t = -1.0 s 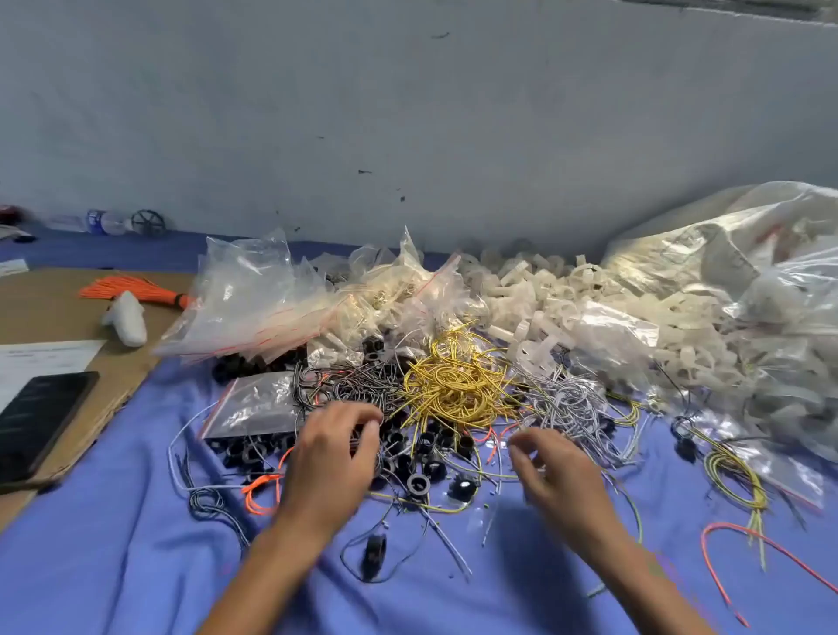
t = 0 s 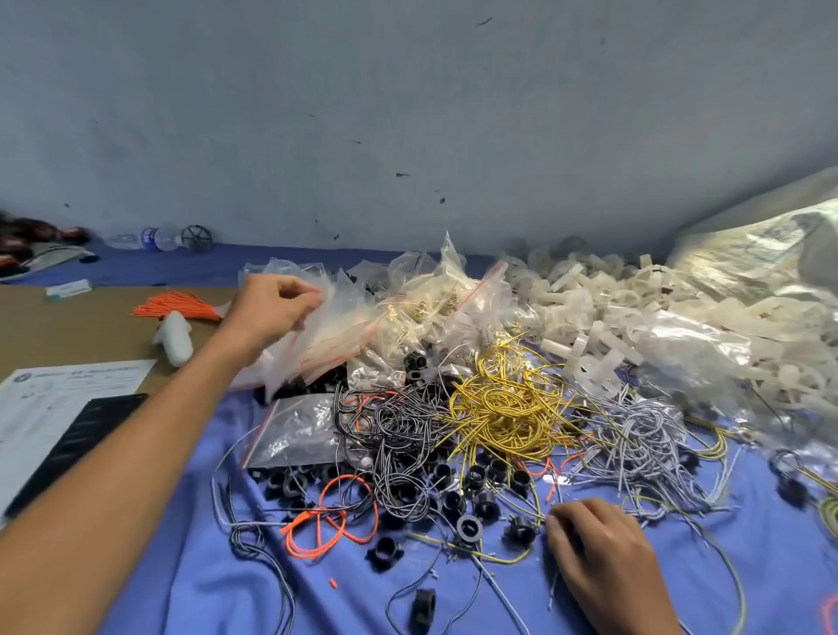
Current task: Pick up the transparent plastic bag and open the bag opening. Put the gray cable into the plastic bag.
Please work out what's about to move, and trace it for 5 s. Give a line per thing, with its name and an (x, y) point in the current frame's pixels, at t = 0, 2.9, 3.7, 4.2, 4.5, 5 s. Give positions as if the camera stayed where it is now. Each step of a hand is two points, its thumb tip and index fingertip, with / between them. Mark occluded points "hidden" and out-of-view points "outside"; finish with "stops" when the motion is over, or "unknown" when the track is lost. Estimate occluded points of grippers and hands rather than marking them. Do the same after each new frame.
clear zip bag with red seal: (295, 327) (464, 483) (370, 389) (399, 405) (406, 408) (420, 418)
gray cable: hidden hidden hidden (630, 426) (638, 408) (682, 379)
left hand: (320, 298)/(320, 299) (417, 582)/(471, 550) (309, 426)/(352, 398) (438, 472)/(444, 434) (444, 478)/(440, 445) (434, 442)/(440, 423)

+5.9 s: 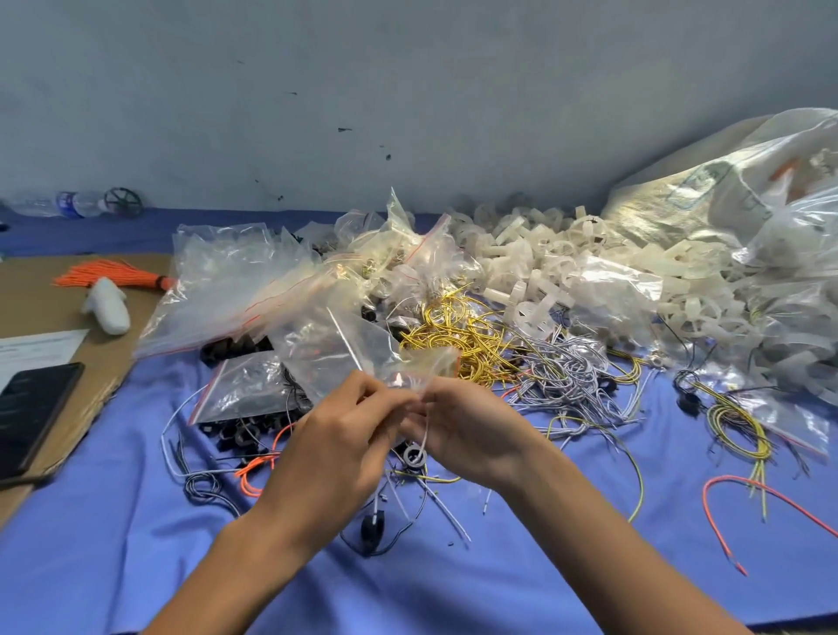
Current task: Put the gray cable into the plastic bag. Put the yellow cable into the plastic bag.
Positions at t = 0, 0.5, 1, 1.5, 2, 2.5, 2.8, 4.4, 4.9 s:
clear zip bag with red seal: (356, 360) (403, 383) (437, 390) (433, 383) (425, 388) (387, 390) (391, 388) (408, 372) (315, 348)
gray cable: (386, 426) (383, 380) hidden hidden hidden (387, 388) (389, 386) hidden hidden
left hand: (404, 415)/(420, 395) (466, 444)/(491, 438) (467, 462)/(491, 440) (418, 403)/(433, 382) (430, 422)/(445, 407) (346, 358)/(358, 337) (358, 351)/(370, 339) (356, 338)/(374, 309) unknown
right hand: (403, 401)/(387, 389) (515, 450)/(492, 471) unknown

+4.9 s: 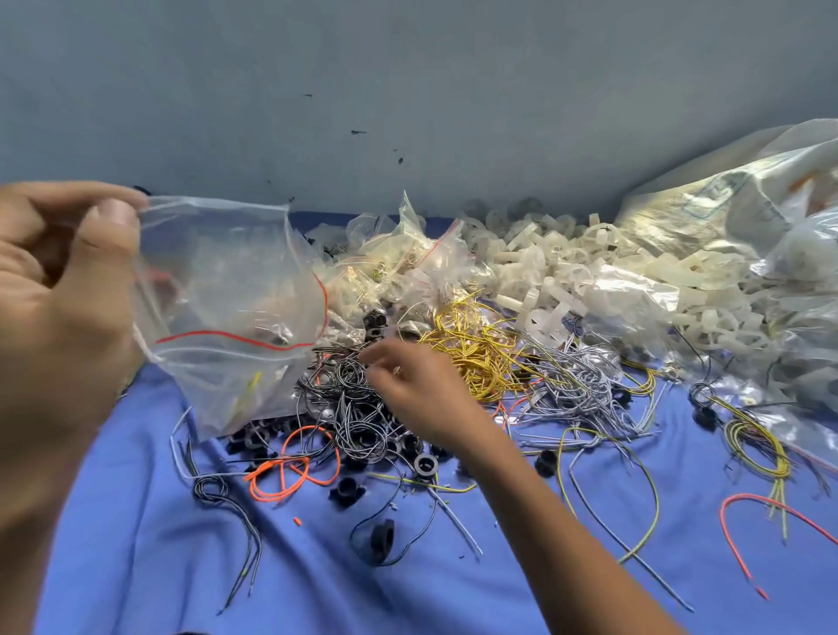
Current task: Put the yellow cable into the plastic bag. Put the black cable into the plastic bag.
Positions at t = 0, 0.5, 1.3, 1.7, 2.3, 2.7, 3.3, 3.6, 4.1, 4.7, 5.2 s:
clear zip bag with red seal: (334, 356) (248, 331) (385, 321) (428, 383) (412, 414) (391, 385) (411, 453) (449, 494) (455, 478) (459, 434) (446, 453)
yellow cable: hidden (270, 413) (351, 383) (365, 405) (390, 445) (412, 415) (368, 464) hidden hidden hidden hidden
coiled black cable: hidden (371, 369) (601, 331) (525, 352) (404, 385) (391, 388) (379, 426) (396, 441) (426, 469) (428, 416) (424, 421)
black plastic ring part: (546, 462) (546, 462) (546, 462) (546, 462) (546, 462) (546, 462) (548, 431) (491, 498) (424, 451) (465, 435) (458, 448)
right hand: (371, 366)/(362, 358) (352, 385)/(371, 386) (606, 340)/(594, 335) (466, 427)/(449, 445) (407, 426)/(374, 414) (530, 448)/(516, 432) (546, 420)/(534, 435) (507, 521)/(478, 491) (548, 369)/(537, 362) (508, 293)/(533, 309) (539, 309)/(553, 313)

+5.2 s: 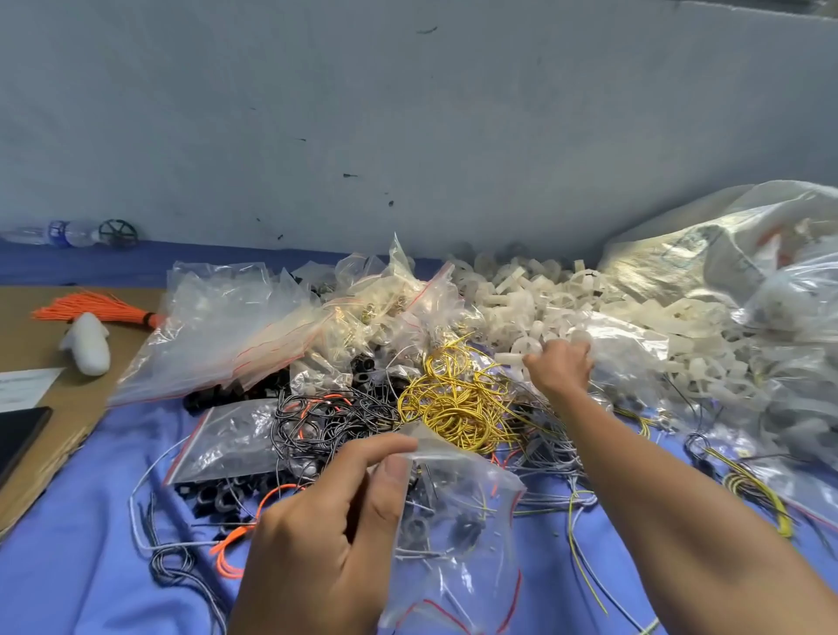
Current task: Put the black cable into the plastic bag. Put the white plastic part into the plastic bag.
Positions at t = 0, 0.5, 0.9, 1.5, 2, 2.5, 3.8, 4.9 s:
clear zip bag with red seal: (452, 537) (469, 520) (468, 512) (455, 474) (447, 485) (460, 487) (448, 476) (426, 535)
black plastic ring part: (465, 530) (482, 540) hidden hidden hidden hidden hidden hidden
white plastic wheel part: (557, 343) (614, 321) (608, 420) (551, 399) (453, 478) (435, 518) (422, 516) hidden
small zip bag of parts: (432, 310) (432, 310) (432, 310) (432, 310) (432, 310) (432, 310) (553, 347) (437, 518)
left hand: (411, 475)/(434, 462) (425, 440)/(438, 427) (430, 392)/(444, 401) (422, 376)/(440, 378) (440, 393)/(457, 389) (423, 395)/(447, 387) (420, 368)/(444, 374) (472, 434)/(488, 430)
right hand: (531, 354)/(545, 359) (633, 327)/(622, 323) (652, 471)/(611, 424) (585, 401)/(567, 403) (457, 485)/(468, 471) (477, 339)/(466, 334) (604, 421)/(569, 386) (462, 494)/(459, 484)

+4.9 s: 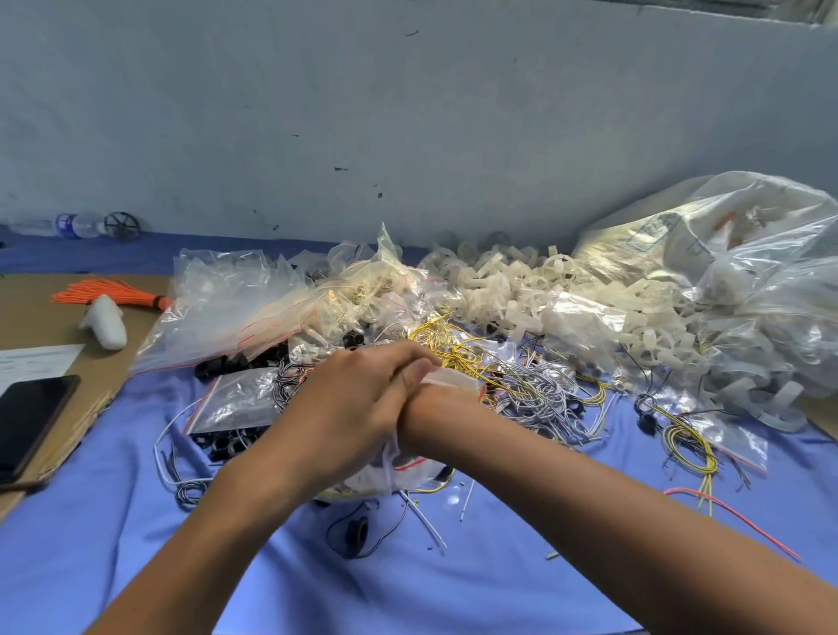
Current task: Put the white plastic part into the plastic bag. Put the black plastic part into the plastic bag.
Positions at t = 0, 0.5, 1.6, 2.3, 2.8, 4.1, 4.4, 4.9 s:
clear zip bag with red seal: (399, 452) (387, 447) (388, 398) (417, 403) (424, 410) (423, 419) (429, 421) (433, 420)
yellow cable: hidden (351, 495) (389, 471) (387, 471) (386, 470) (381, 481) stops
white plastic wheel part: hidden (375, 466) (395, 440) (428, 445) (427, 456) (422, 462) stops
small zip bag of parts: (412, 452) (400, 440) (409, 389) (427, 407) (430, 410) (426, 421) (431, 419) (437, 417)
left hand: (427, 362)/(443, 365) (405, 334)/(419, 344) (332, 389)/(365, 308) (353, 371)/(345, 347) (366, 338)/(370, 337) (363, 343)/(365, 346) stops
right hand: (432, 429)/(431, 425) (392, 400)/(385, 380) (451, 314)/(416, 312) (474, 334)/(455, 332) (419, 305)/(413, 273) (426, 347)/(433, 347) (461, 354)/(467, 350) (513, 357)/(515, 354)

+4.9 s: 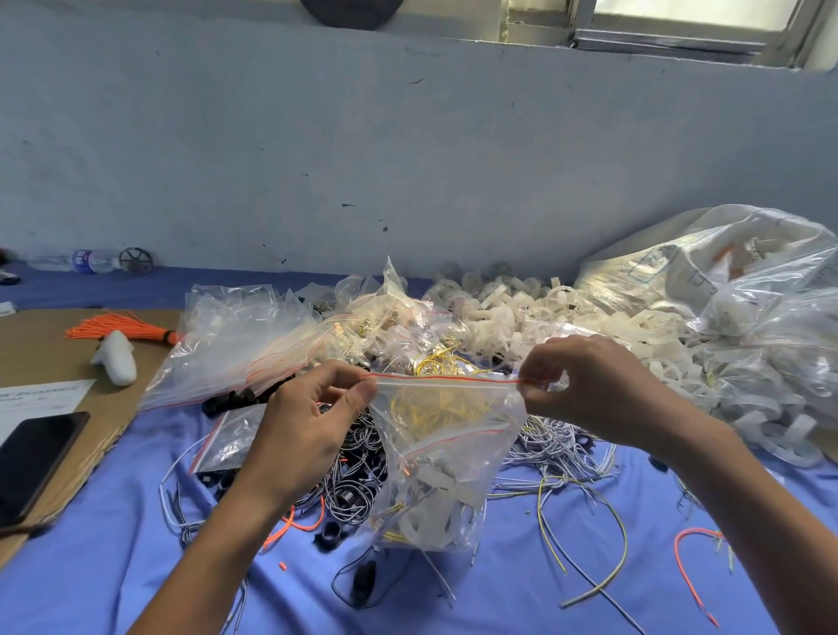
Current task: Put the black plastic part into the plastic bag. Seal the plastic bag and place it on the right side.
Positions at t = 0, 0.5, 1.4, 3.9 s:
clear zip bag with red seal: (443, 461) (439, 456) (490, 451) hidden
yellow cable: (393, 530) (392, 525) (482, 552) hidden
white plastic wheel part: (435, 508) (426, 502) (470, 482) hidden
small zip bag of parts: (448, 461) (443, 459) (478, 430) hidden
left hand: (372, 383)/(373, 384) (370, 375)/(374, 374) (435, 401)/(419, 454) unknown
right hand: (522, 396)/(523, 393) (527, 391)/(531, 394) (482, 485)/(468, 448) unknown

